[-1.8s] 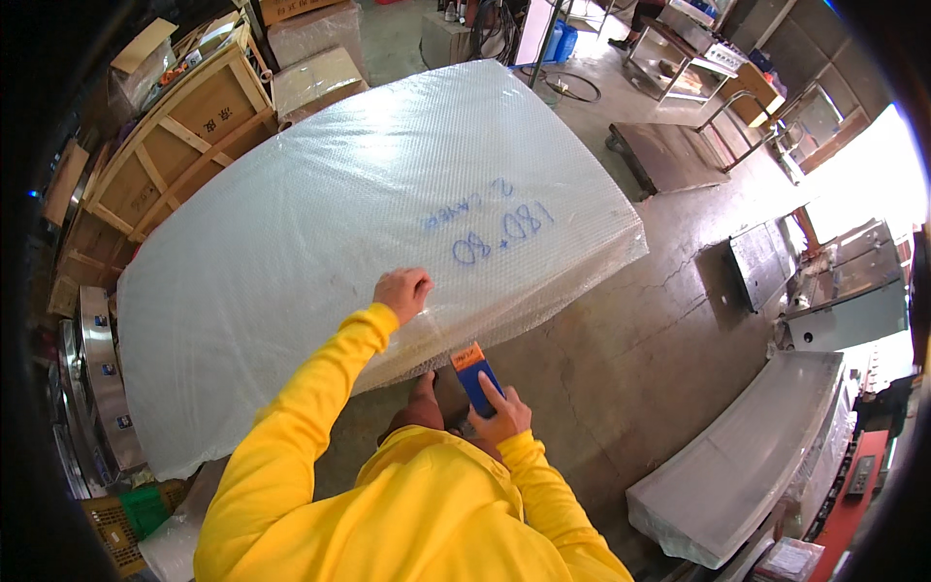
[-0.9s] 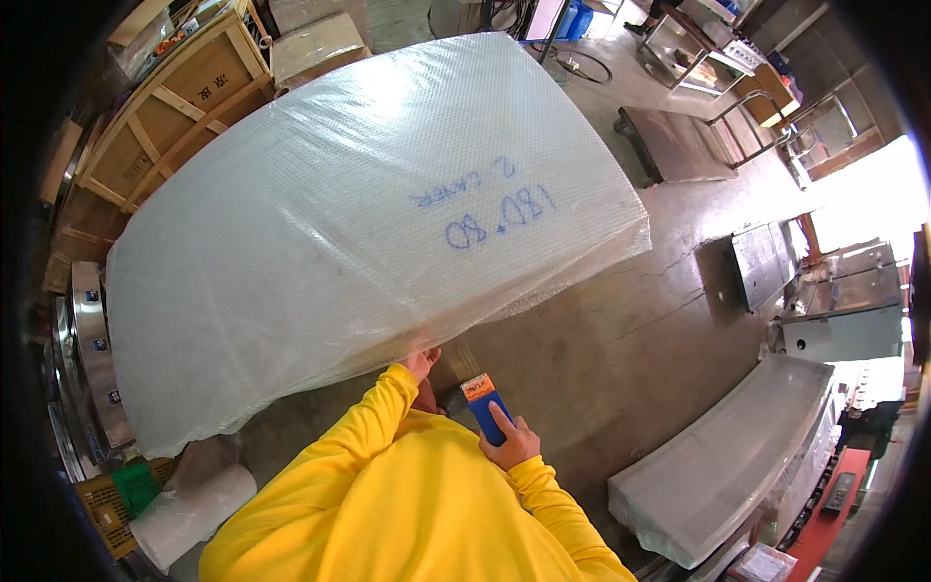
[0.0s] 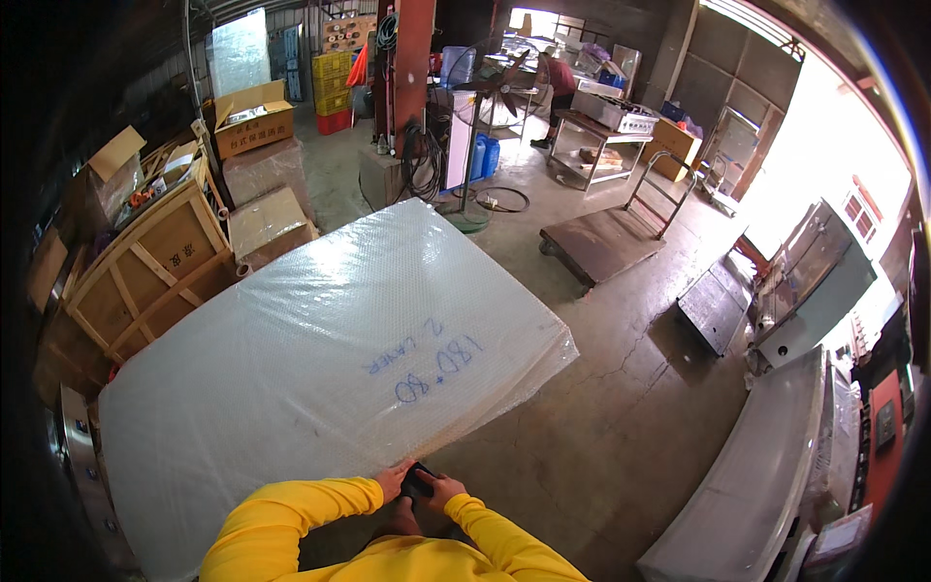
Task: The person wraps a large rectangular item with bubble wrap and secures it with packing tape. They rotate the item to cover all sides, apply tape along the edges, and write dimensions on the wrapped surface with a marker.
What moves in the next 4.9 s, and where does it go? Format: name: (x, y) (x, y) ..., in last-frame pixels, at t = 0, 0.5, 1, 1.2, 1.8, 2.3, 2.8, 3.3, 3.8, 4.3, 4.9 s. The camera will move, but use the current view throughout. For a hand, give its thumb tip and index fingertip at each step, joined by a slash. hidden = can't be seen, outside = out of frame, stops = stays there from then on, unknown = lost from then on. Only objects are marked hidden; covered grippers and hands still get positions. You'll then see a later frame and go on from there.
blue and orange tape dispenser: (417, 482) (478, 509) (526, 453) (528, 427) (536, 445) (538, 456) (498, 431) (550, 436) (568, 403) (561, 393) (501, 430)
left hand: (393, 494)/(396, 478) (435, 495)/(422, 485) (502, 437)/(505, 444) (497, 404)/(496, 411) (490, 413)/(484, 417) (485, 429)/(486, 426) (476, 426)/(473, 420) (499, 422)/(511, 434) (542, 386)/(542, 401) (541, 327)/(536, 324) (541, 367)/(539, 363)
right hand: (417, 500)/(416, 469) (478, 529)/(483, 505) (530, 479)/(535, 446) (535, 457)/(535, 422) (543, 470)/(540, 440) (541, 477)/(538, 450) (493, 446)/(489, 422) (551, 449)/(553, 431) (564, 427)/(577, 400) (575, 393)/(569, 384) (509, 436)/(512, 423)

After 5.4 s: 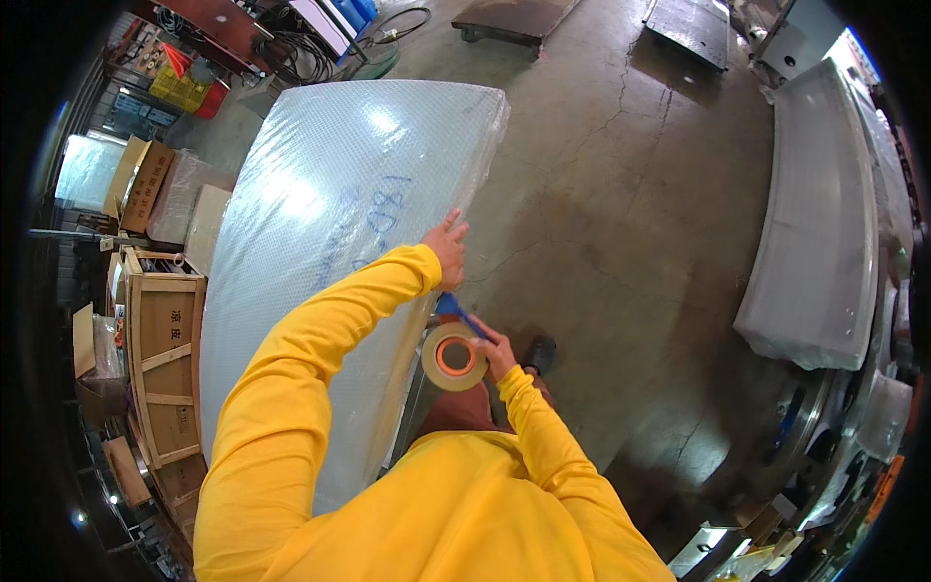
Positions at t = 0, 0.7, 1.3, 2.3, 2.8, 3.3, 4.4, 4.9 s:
blue and orange tape dispenser: (455, 345) (397, 503) (384, 547) (376, 577) outside outside outside (501, 493)
left hand: (456, 276)/(442, 265) (400, 432)/(392, 416) (382, 509)/(376, 494) (376, 551)/(368, 529) (369, 581)/(374, 570) outside (406, 569)/(413, 560) (460, 396)/(460, 395)
right hand: (470, 343)/(464, 320) (405, 501)/(404, 480) (391, 549)/(389, 531) (379, 579)/(378, 566) outside outside outside (504, 513)/(500, 505)

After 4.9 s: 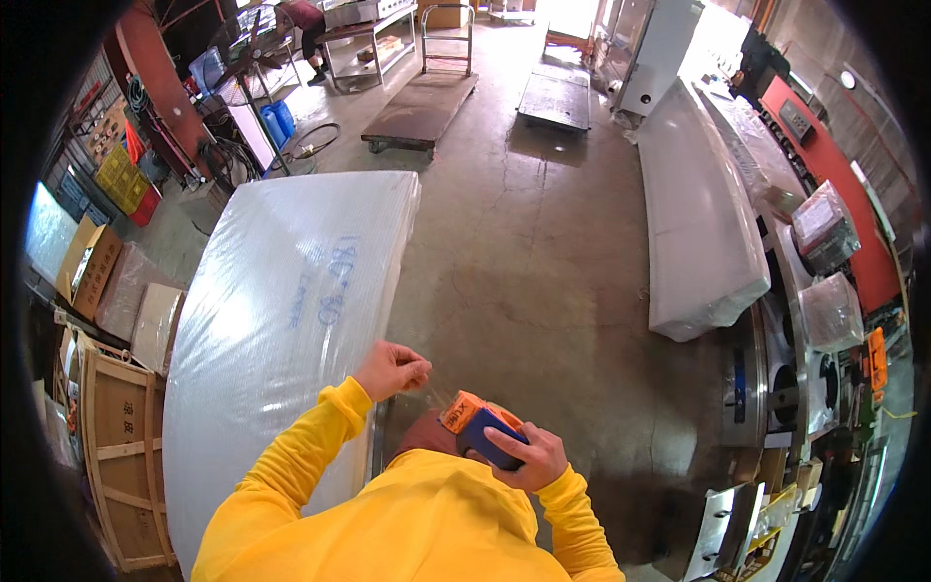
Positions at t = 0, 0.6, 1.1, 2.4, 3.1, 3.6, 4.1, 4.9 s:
blue and orange tape dispenser: (484, 431) (452, 231) (430, 293) (393, 529) outside outside outside outside
left hand: (428, 364)/(427, 371) (425, 185)/(417, 188) (413, 196)/(416, 193) (371, 479)/(360, 471) outside/(355, 579) outside outside outside
right hand: (495, 463)/(487, 430) (465, 211)/(462, 208) (439, 271)/(434, 262) (402, 535)/(395, 511) outside outside outside outside

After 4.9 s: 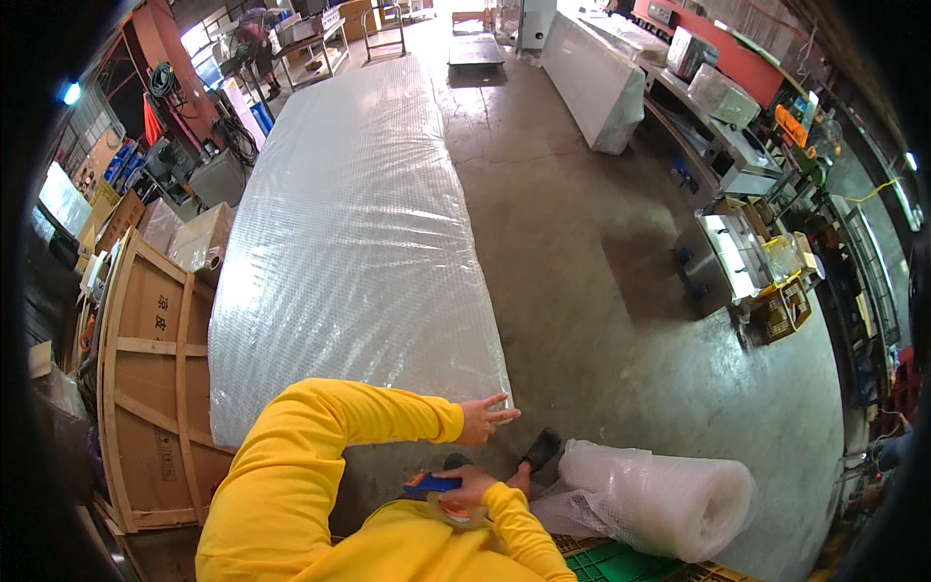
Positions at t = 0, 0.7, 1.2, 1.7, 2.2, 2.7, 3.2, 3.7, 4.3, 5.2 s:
blue and orange tape dispenser: (441, 492) (528, 411) (278, 449) (189, 459) (116, 346) (90, 316) stops
flat cardboard box with white label: hidden hidden (90, 276) (90, 276) (90, 276) (90, 276) (90, 276) (96, 278) (91, 284) (72, 294)
left hand: (473, 442)/(479, 433) (373, 473)/(366, 466) (292, 494)/(309, 482) (198, 466)/(202, 468) (125, 360)/(121, 360) (96, 328)/(93, 322) (102, 333)/(101, 323) (92, 287)/(84, 303) (90, 297)/(94, 301) (72, 314)/(76, 317)
right hand: (447, 498)/(441, 476) (538, 435)/(553, 403) (299, 482)/(284, 416) (203, 467)/(203, 441) (188, 368)/(190, 354) (190, 342)/(197, 335) (167, 322)/(171, 313) (149, 290)/(149, 281) (111, 254)/(116, 249) (109, 251)/(108, 249)

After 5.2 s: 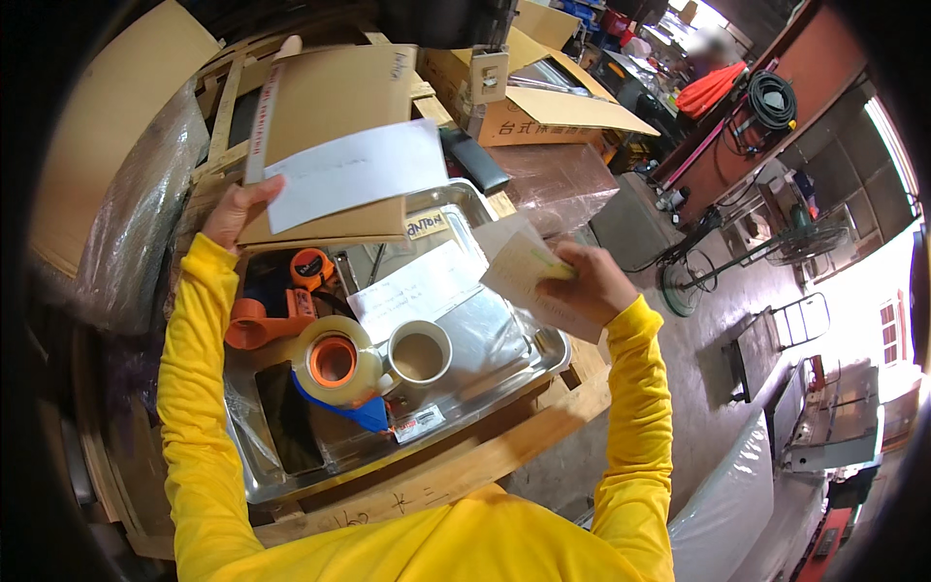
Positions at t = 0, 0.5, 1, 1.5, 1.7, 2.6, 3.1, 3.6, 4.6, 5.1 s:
flat cardboard box with white label: (335, 143) (442, 218) (449, 237) stops
white paper slip with green mark: (532, 274) (513, 347) (526, 352) stops
left hand: (279, 181)/(291, 174) (400, 244)/(400, 224) (351, 187)/(336, 171) (662, 512)/(677, 511) (758, 548)/(758, 550) (824, 263)/(822, 270) (778, 152)/(778, 159) (691, 71)/(693, 73) (621, 5)/(622, 6) (644, 76)/(645, 77)
right hand: (545, 290)/(547, 272) (535, 359)/(555, 325) (611, 470)/(626, 458) (627, 506)/(631, 496) (643, 508)/(643, 498) (690, 368)/(688, 374) (685, 256)/(684, 261) (622, 139)/(615, 142) (615, 51)/(616, 51) (672, 75)/(676, 78)

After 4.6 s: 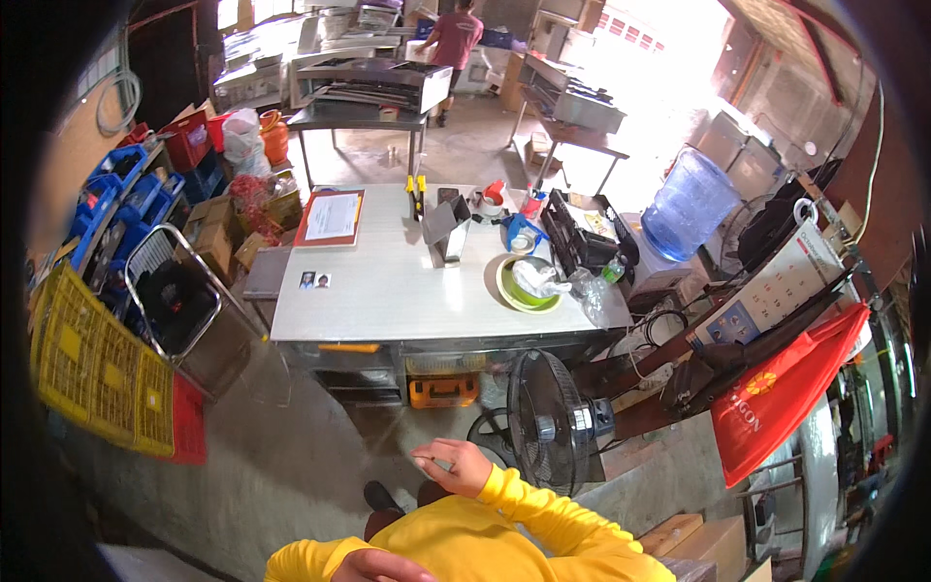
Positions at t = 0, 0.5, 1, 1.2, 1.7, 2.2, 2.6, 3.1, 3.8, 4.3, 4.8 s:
black marker pen: hidden hidden hidden hidden (566, 254) (556, 519) (664, 556) (688, 471) (775, 449) (797, 484) (791, 550)
left hand: outside (426, 309)/(418, 297) (412, 316)/(405, 302) (413, 316)/(406, 301) (411, 301)/(405, 289) (539, 535)/(555, 533) (646, 564)/(644, 564) (679, 485)/(679, 477) (773, 450)/(769, 451) (798, 477)/(796, 476) (807, 473)/(811, 460)
right hand: (420, 466)/(413, 456) (524, 277)/(529, 265) (544, 196)/(547, 187) (543, 198)/(545, 193) (577, 281)/(589, 277) (541, 548)/(556, 547) (638, 581)/(633, 578) (667, 471)/(664, 475) (750, 484)/(743, 483) (801, 477)/(796, 474) (794, 547)/(791, 548)

